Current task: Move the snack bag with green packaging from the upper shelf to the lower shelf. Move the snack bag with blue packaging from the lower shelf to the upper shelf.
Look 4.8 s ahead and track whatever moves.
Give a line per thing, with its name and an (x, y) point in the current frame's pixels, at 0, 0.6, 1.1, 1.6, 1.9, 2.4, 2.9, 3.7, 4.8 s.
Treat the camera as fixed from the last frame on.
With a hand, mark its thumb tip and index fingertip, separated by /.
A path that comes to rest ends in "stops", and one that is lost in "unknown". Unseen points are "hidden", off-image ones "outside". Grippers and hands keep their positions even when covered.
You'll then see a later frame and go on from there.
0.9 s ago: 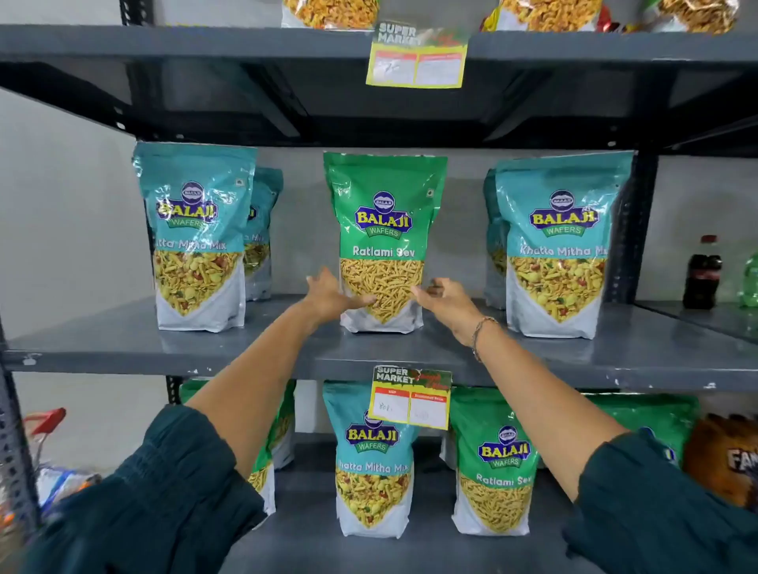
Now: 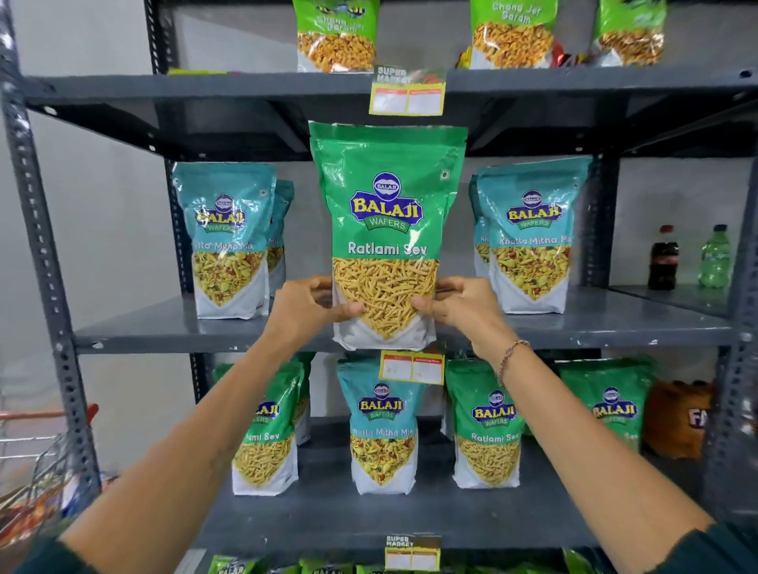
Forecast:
green Balaji Ratlami Sev snack bag: (386, 234) (352, 413) (315, 452) (300, 444) stops
blue Balaji Khatta Mitha snack bag: (383, 426) (383, 426) (383, 426) (383, 426) (383, 426) (383, 426) (381, 418) (424, 446) (436, 328)
left hand: (365, 310)/(348, 285) (331, 497)/(310, 462) (303, 514)/(279, 495) (288, 499)/(267, 479) (289, 500)/(268, 478) (363, 485)/(358, 470) (362, 462)/(352, 454) (394, 481)/(394, 461) (400, 397)/(383, 366)
right hand: (410, 300)/(424, 291) (380, 486)/(395, 457) (339, 510)/(350, 486) (319, 491)/(331, 470) (320, 493)/(333, 472) (399, 463)/(408, 463) (395, 468)/(411, 453) (433, 494)/(450, 487) (456, 411)/(473, 393)

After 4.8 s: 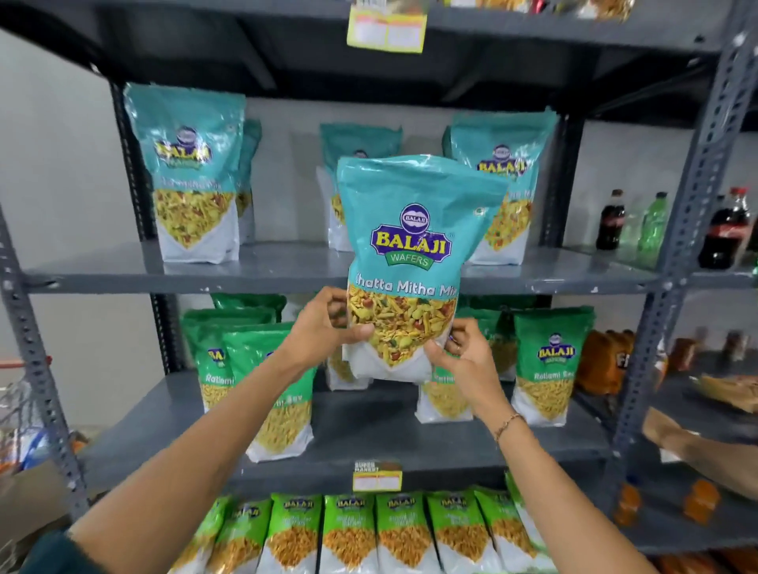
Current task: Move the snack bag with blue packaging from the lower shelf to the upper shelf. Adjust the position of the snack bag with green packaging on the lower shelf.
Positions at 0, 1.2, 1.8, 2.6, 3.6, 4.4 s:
green Balaji Ratlami Sev snack bag: (275, 391) (275, 391) (275, 391) (275, 391) (282, 386) (354, 366)
blue Balaji Khatta Mitha snack bag: (409, 267) (360, 188) (363, 191) (363, 257) stops
left hand: (373, 331)/(357, 304) (346, 226)/(328, 210) (349, 227)/(332, 214) (323, 243)/(335, 248) (272, 435)/(253, 418) (342, 408)/(329, 393)
right hand: (424, 344)/(439, 328) (378, 234)/(388, 225) (381, 235)/(391, 227) (368, 255)/(367, 255) (303, 434)/(311, 413) (370, 409)/(374, 389)

